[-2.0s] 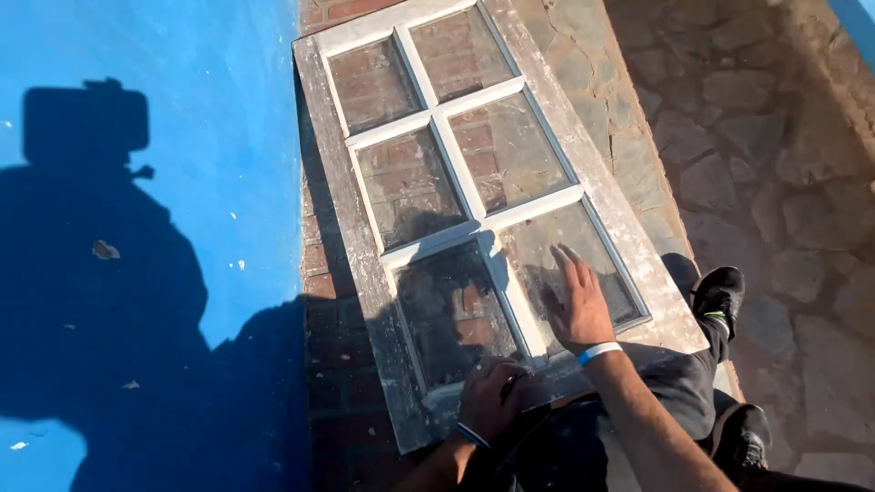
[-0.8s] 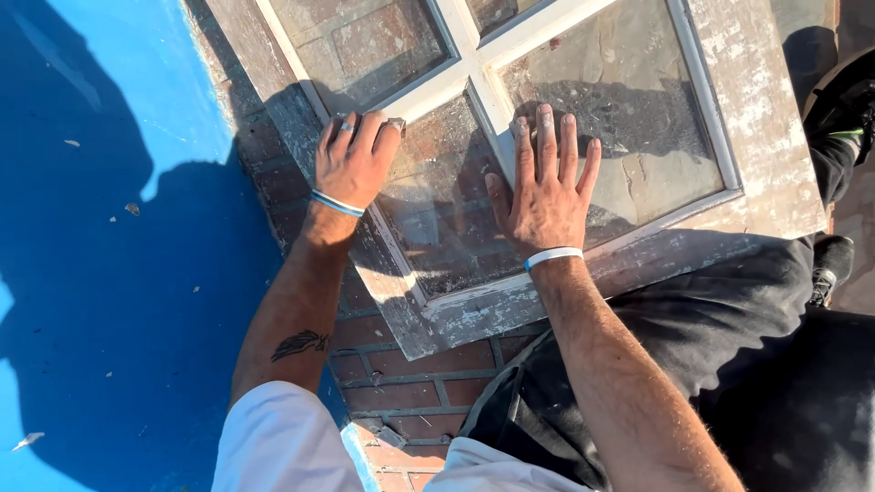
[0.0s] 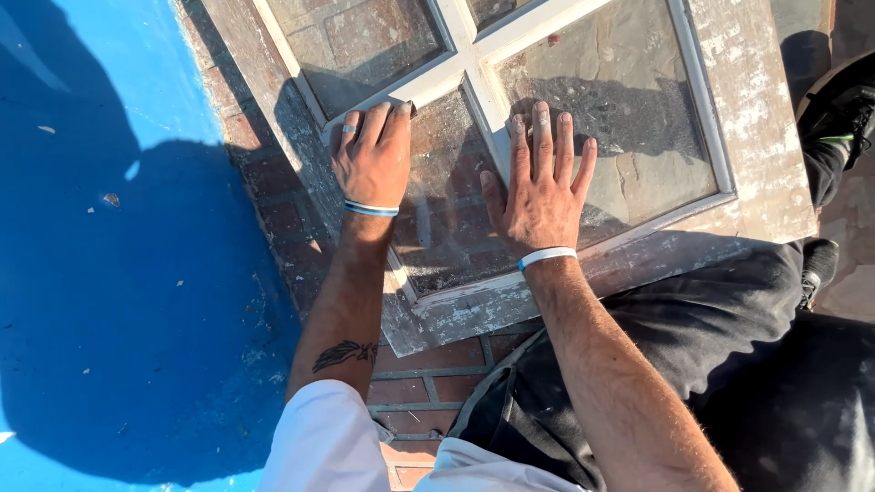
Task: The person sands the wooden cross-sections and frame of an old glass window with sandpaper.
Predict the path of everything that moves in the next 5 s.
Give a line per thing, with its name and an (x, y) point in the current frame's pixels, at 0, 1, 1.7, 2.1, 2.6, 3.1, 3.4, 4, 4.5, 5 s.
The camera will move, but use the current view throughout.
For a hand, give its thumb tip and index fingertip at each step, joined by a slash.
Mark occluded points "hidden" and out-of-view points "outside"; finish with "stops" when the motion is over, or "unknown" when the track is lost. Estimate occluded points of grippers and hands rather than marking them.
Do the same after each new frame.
small folded piece of sandpaper: (409, 108) (366, 142) (465, 84) (358, 178) (444, 238) (484, 243) (461, 207) (376, 99) (345, 120) (341, 139)
left hand: (402, 124)/(399, 107) (371, 147)/(370, 139) (450, 104)/(448, 97) (370, 175)/(364, 167) (435, 243)/(430, 233) (444, 243)/(449, 241) (242, 73)/(207, 52) (260, 93)/(201, 61) (268, 90)/(199, 51) (267, 86)/(208, 58)
right hand: (486, 175)/(522, 117) (491, 177)/(525, 116) (490, 178)/(527, 118) (494, 184)/(529, 127) (500, 261)/(504, 221) (499, 241)/(499, 240) (461, 194)/(460, 198) (359, 105)/(366, 119) (341, 121)/(363, 126) (328, 131)/(348, 135)

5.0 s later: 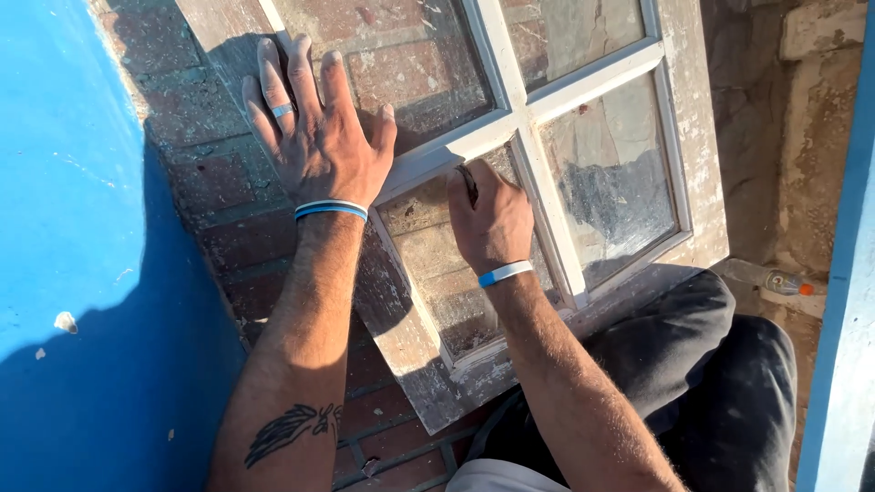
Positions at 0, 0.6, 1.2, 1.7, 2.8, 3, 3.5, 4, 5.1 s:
small folded piece of sandpaper: (466, 180) (496, 152) (472, 165) (508, 134) (496, 145) (497, 142) (495, 156) (495, 146) (526, 133)
left hand: (380, 106)/(324, 58) (391, 105)/(337, 56) (396, 103)/(341, 54) (391, 105)/(338, 55) (388, 111)/(336, 56) (389, 109)/(333, 52) (388, 111)/(328, 48) stops
right hand: (458, 171)/(469, 177) (490, 162)/(501, 145) (476, 175)/(484, 164) (491, 142)/(503, 152) (484, 147)/(490, 173) (480, 150)/(488, 176) (485, 140)/(499, 143) (487, 153)/(506, 131) (514, 128)/(524, 133)

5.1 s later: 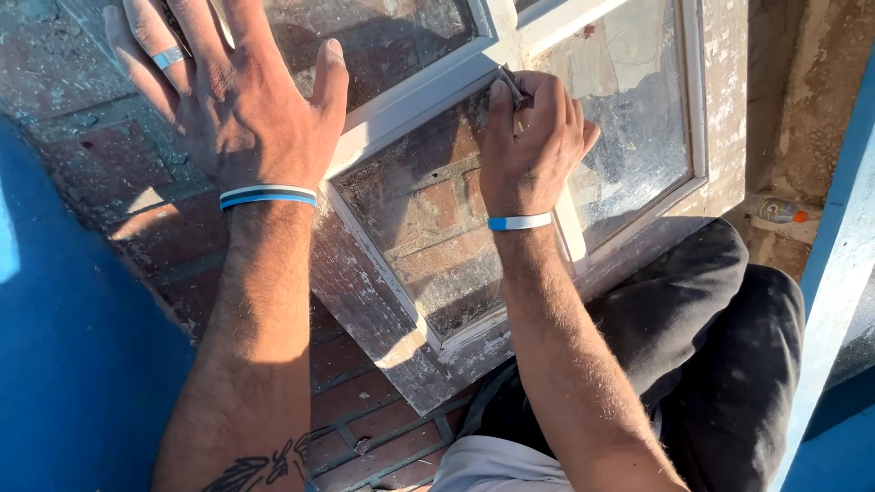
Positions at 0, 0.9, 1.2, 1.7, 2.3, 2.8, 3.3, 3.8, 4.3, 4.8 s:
small folded piece of sandpaper: (511, 86) (485, 114) (464, 118) (488, 110) (461, 120) (509, 90) (405, 152) (476, 121) (450, 114) (417, 149)
left hand: (328, 64)/outside (329, 66)/outside (330, 64)/outside (327, 67)/outside (325, 68)/outside (330, 69)/outside (329, 72)/outside (327, 68)/outside (311, 57)/(244, 14) (312, 63)/(266, 40)
right hand: (498, 81)/(509, 86) (478, 98)/(486, 95) (474, 98)/(484, 99) (476, 99)/(486, 97) (459, 108)/(467, 107) (478, 99)/(486, 100) (422, 134)/(432, 131) (447, 117)/(457, 124) (428, 120)/(436, 122) (417, 132)/(430, 137)

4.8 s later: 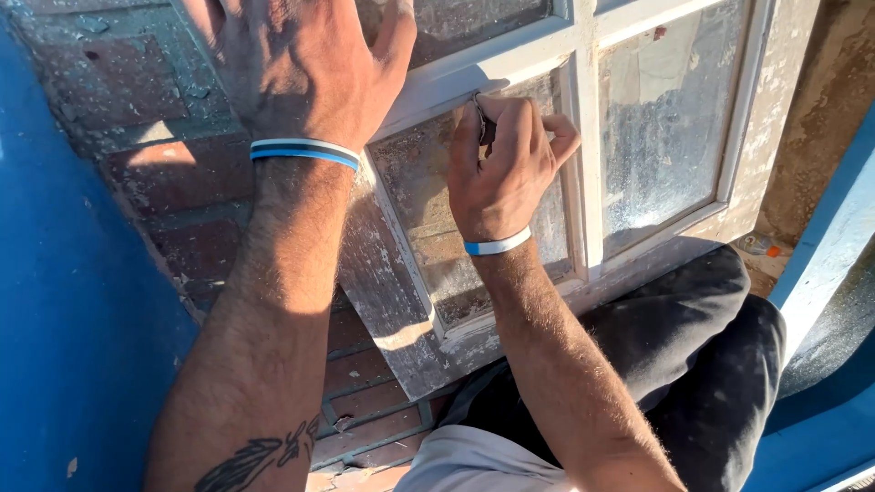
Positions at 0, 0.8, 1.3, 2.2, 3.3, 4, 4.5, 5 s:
small folded piece of sandpaper: (484, 124) (538, 105) (511, 113) (567, 219) (515, 60) (505, 57) (538, 55) (518, 58)
left hand: (394, 11)/outside (403, 7)/outside (399, 9)/outside (431, 4)/outside (528, 66)/(520, 54) (509, 56)/(507, 52) (531, 60)/(529, 54) (523, 56)/(524, 51)
right hand: (489, 106)/(500, 113) (520, 94)/(528, 102) (492, 103)/(504, 105) (572, 218)/(579, 211) (562, 144)/(623, 100) stops

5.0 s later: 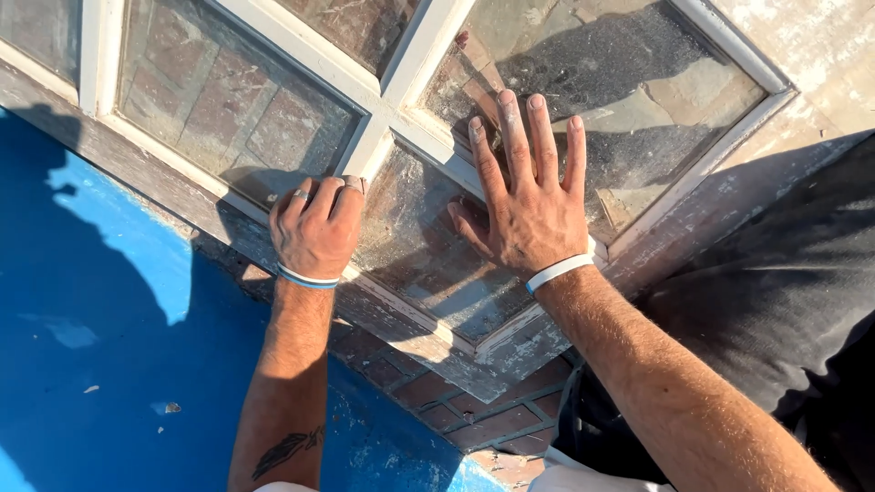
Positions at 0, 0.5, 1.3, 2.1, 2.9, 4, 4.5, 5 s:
small folded piece of sandpaper: (355, 183) (368, 141) (349, 211) (346, 210) (343, 221) (357, 196) (338, 237) (359, 209)
left hand: (364, 173)/(353, 177) (366, 166)/(358, 170) (361, 193)/(354, 200) (358, 205)/(350, 209) (354, 219)/(344, 223) (365, 204)/(346, 205) (351, 230)/(334, 236) (359, 213)/(343, 225)

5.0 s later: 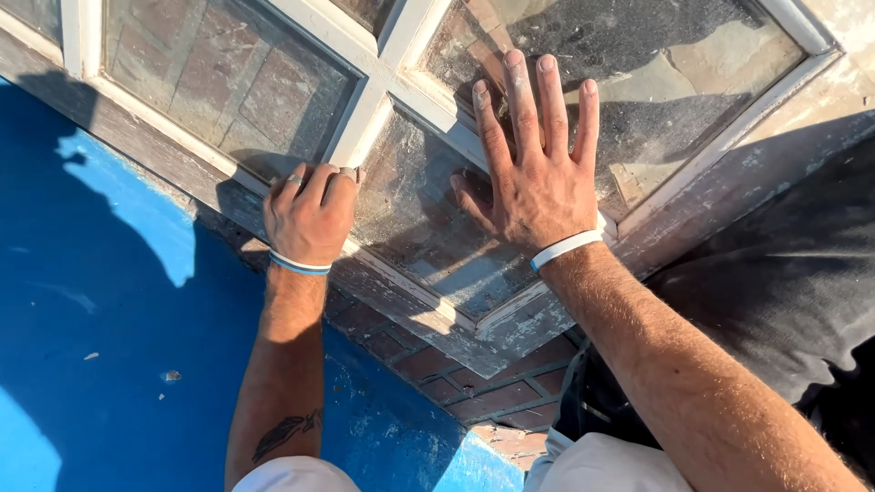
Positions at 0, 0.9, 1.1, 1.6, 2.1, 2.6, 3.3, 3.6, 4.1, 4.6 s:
small folded piece of sandpaper: (351, 174) (344, 180) (320, 220) (348, 172) (377, 114) (347, 179) (335, 94) (284, 210) (324, 243) hidden
left hand: (351, 177)/(334, 190) (351, 181)/(337, 189) (333, 212)/(320, 225) (360, 175)/(344, 186) (379, 134)/(362, 146) (357, 170)/(342, 188) (352, 107)/(341, 106) (288, 212)/(275, 201) (316, 246)/(308, 233) (354, 276)/(359, 259)

